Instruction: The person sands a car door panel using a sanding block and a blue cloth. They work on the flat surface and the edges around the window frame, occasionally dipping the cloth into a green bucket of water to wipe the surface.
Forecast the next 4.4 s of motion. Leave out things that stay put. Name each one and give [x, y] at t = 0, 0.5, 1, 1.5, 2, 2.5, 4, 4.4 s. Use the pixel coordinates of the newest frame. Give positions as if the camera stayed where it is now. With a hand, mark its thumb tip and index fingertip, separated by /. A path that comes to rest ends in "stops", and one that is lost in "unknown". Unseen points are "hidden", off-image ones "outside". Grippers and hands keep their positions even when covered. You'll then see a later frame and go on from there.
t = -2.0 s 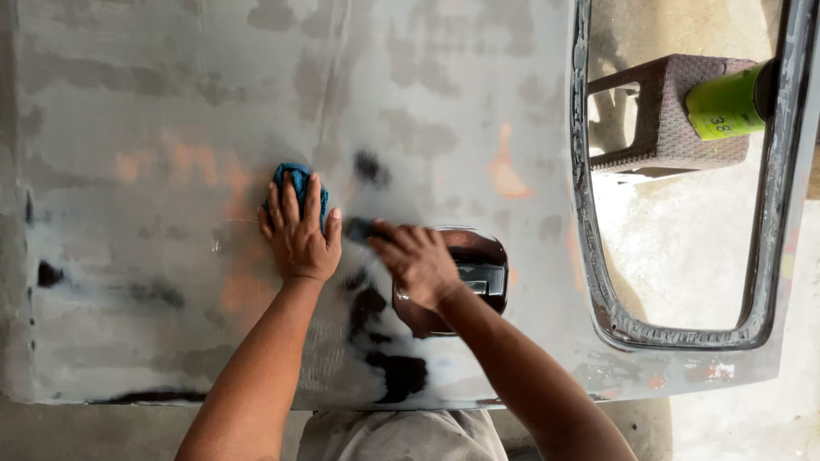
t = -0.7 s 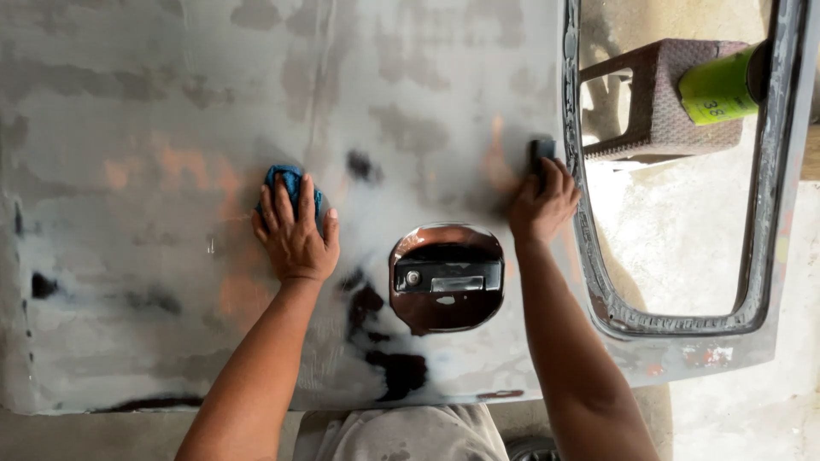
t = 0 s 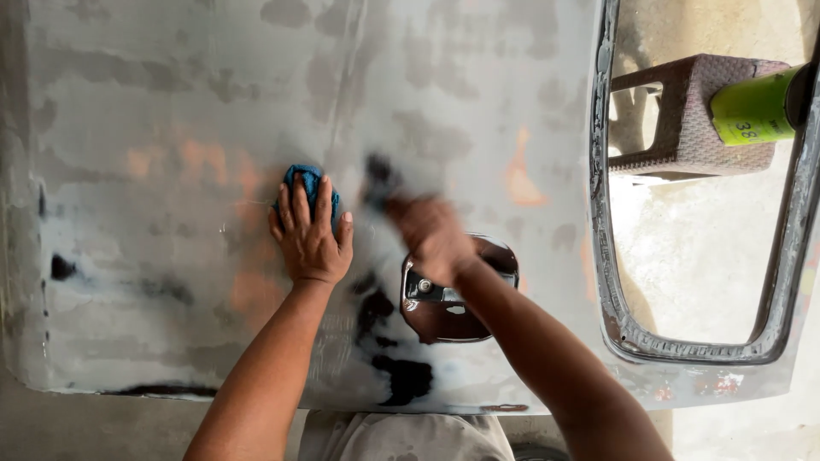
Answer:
dark sanding block: [383, 200] [363, 211] [356, 217] [350, 226] [368, 202] [369, 225] [417, 125] [531, 61]
right hand: [413, 234]/[398, 213] [416, 206]/[395, 181] [404, 211]/[380, 184] [390, 248]/[355, 233] [411, 209]/[384, 189] [413, 232]/[386, 206] [437, 170]/[428, 140] [515, 97]/[530, 67]

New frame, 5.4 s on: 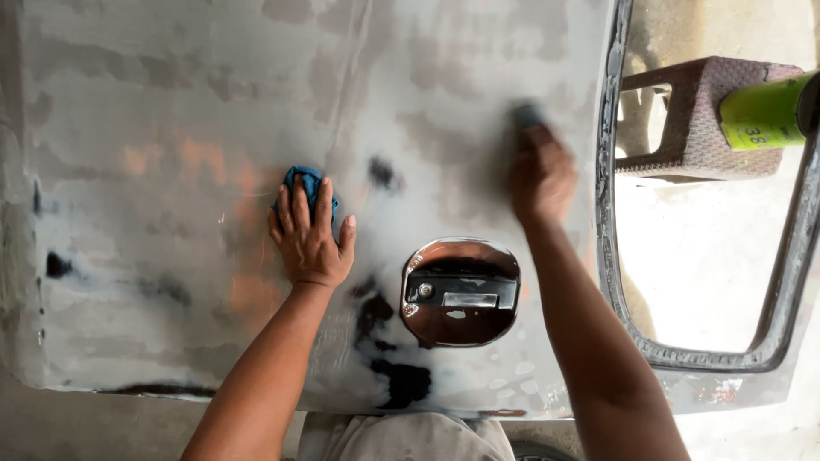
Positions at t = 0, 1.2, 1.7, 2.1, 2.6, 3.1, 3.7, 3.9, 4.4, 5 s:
blue cloth: [305, 191] [317, 220] [555, 276] [557, 300] [538, 377] [453, 361] [303, 334] stops
dark sanding block: [527, 120] [573, 285] [598, 339] [618, 354] [616, 358] [592, 338] [381, 364] [471, 338] [479, 345] [539, 363]
left hand: [350, 216]/[324, 180] [358, 245]/[334, 206] [565, 324]/[583, 286] [541, 349]/[571, 317] [534, 425]/[552, 390] [475, 403]/[473, 362] [340, 357]/[313, 322] stops
right hand: [520, 160]/[521, 134] [565, 314]/[579, 290] [596, 363]/[606, 341] [617, 383]/[623, 361] [620, 389]/[623, 366] [587, 365]/[596, 343] [398, 393]/[387, 376] [473, 362]/[475, 343] [491, 379]/[491, 358] [538, 393]/[545, 373]

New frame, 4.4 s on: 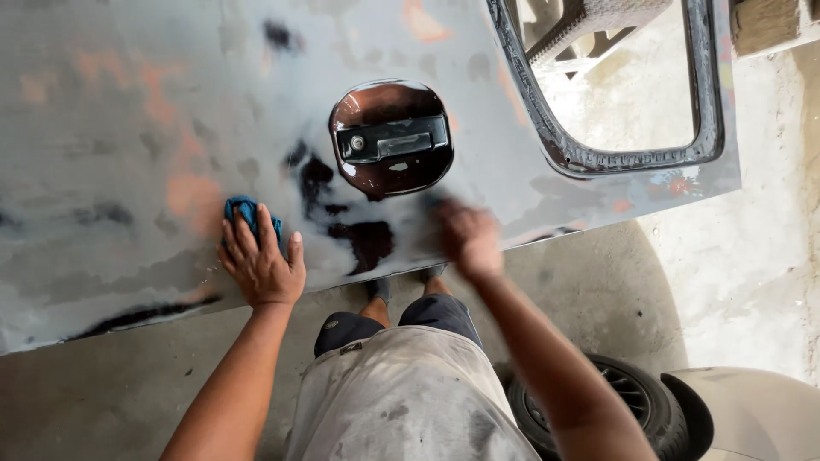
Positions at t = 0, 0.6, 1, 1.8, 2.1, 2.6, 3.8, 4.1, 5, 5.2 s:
blue cloth: [250, 218] [249, 217] [383, 192] [484, 178] [488, 180] [486, 176] [684, 173] [727, 171] [539, 168] [549, 159]
dark sanding block: [436, 205] [494, 198] [441, 243] [636, 180] [558, 208] [637, 182] [756, 156] [763, 162] [743, 159] [632, 202]
left hand: [297, 232]/[260, 204] [297, 233]/[258, 205] [418, 220]/[392, 184] [511, 211]/[496, 174] [514, 213]/[497, 175] [512, 210]/[498, 173] [703, 207]/[696, 173] [730, 199]/[740, 176] [569, 180]/[543, 158] [576, 167]/[551, 147]
right hand: [457, 236]/[449, 212] [501, 227]/[501, 206] [473, 259]/[460, 242] [638, 204]/[639, 186] [568, 234]/[561, 218] [634, 201]/[637, 187] [752, 174]/[752, 162] [760, 179]/[765, 165] [746, 173]/[748, 161] [649, 227]/[643, 206]

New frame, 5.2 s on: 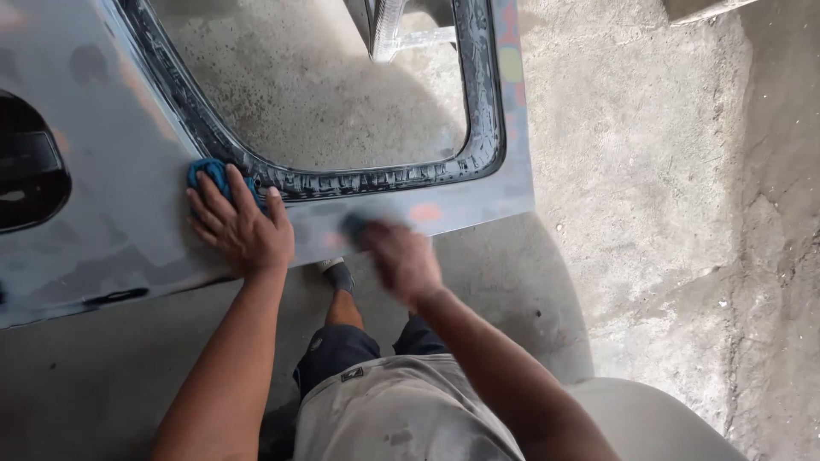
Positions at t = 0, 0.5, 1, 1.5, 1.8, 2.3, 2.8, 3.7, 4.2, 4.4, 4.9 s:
blue cloth: [217, 181] [217, 177] [219, 180] [225, 182] [218, 181] [220, 179] [218, 180] [219, 182] [341, 191] [337, 205] [93, 221]
dark sanding block: [357, 229] [452, 192] [517, 175] [510, 183] [354, 217] [484, 185] [529, 179] [362, 200] [508, 176] [479, 184] [224, 219]
left hand: [271, 187]/[225, 163] [271, 187]/[227, 164] [274, 186]/[231, 162] [275, 190]/[233, 168] [275, 190]/[232, 167] [275, 190]/[232, 168] [277, 193]/[236, 171] [276, 192]/[232, 168] [377, 228]/[359, 189] [352, 245]/[350, 207] [147, 241]/[102, 208]
right hand: [381, 259]/[369, 235] [457, 213]/[456, 191] [514, 195]/[520, 178] [508, 200]/[507, 182] [372, 243]/[360, 223] [484, 204]/[483, 183] [522, 199]/[533, 182] [372, 229]/[368, 202] [499, 195]/[510, 176] [475, 206]/[483, 185] [248, 247]/[235, 221]

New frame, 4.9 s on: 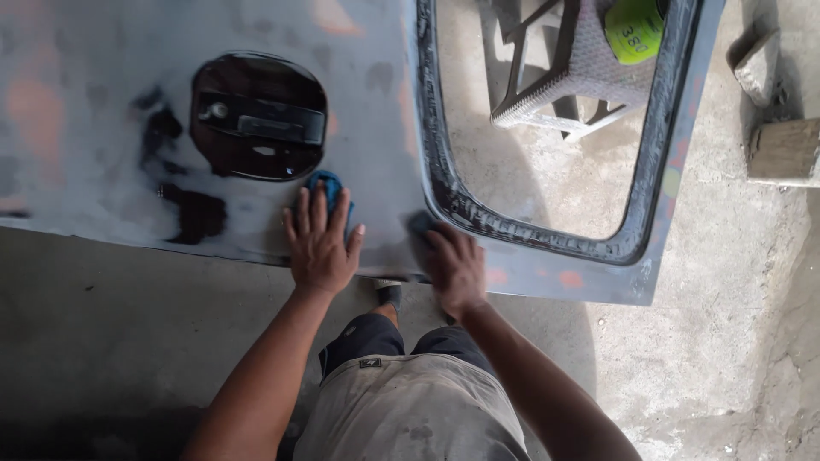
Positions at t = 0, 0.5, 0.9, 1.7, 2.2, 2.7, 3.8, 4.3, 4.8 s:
blue cloth: [325, 193] [261, 158] [248, 146] [242, 149] [48, 181] [31, 214] outside outside outside
dark sanding block: [422, 227] [389, 137] [358, 135] [354, 24] [303, 199] [117, 231] outside outside outside
left hand: [356, 223]/[336, 185] [304, 195]/[283, 155] [302, 193]/[281, 153] [304, 193]/[284, 157] [138, 209]/[109, 171] [115, 243]/[90, 200] outside outside outside
right hand: [431, 256]/[432, 232] [401, 170]/[391, 150] [378, 156]/[363, 145] [369, 48]/[362, 24] [314, 221]/[305, 197] [145, 256]/[119, 236] outside outside outside

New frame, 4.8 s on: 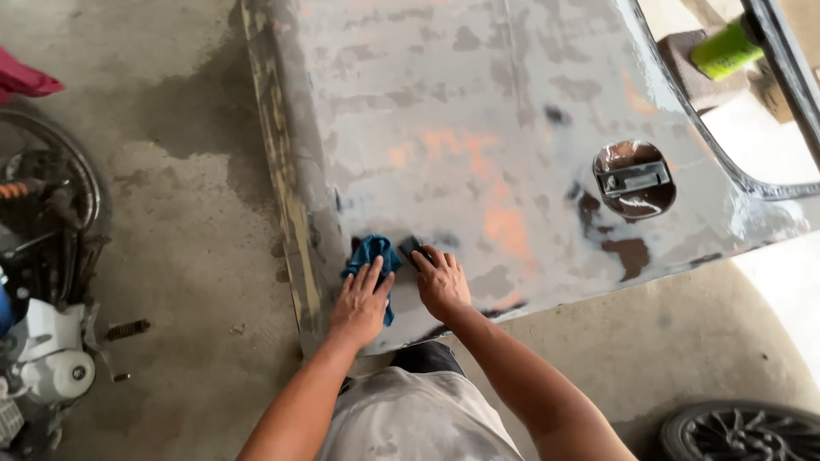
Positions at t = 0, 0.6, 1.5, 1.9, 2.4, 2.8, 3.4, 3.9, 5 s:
blue cloth: [373, 260] [344, 213] [372, 183] [356, 91] [337, 40] outside outside outside outside
dark sanding block: [414, 251] [333, 244] [242, 170] [248, 86] outside outside outside outside outside
left hand: [385, 298]/[391, 273] [337, 258]/[342, 242] [240, 170]/[249, 168] [247, 82]/[253, 79] outside outside outside outside outside
right hand: [423, 277]/[415, 251] [318, 260]/[333, 241] [338, 194]/[361, 179] [320, 80]/[338, 62] outside outside outside outside outside

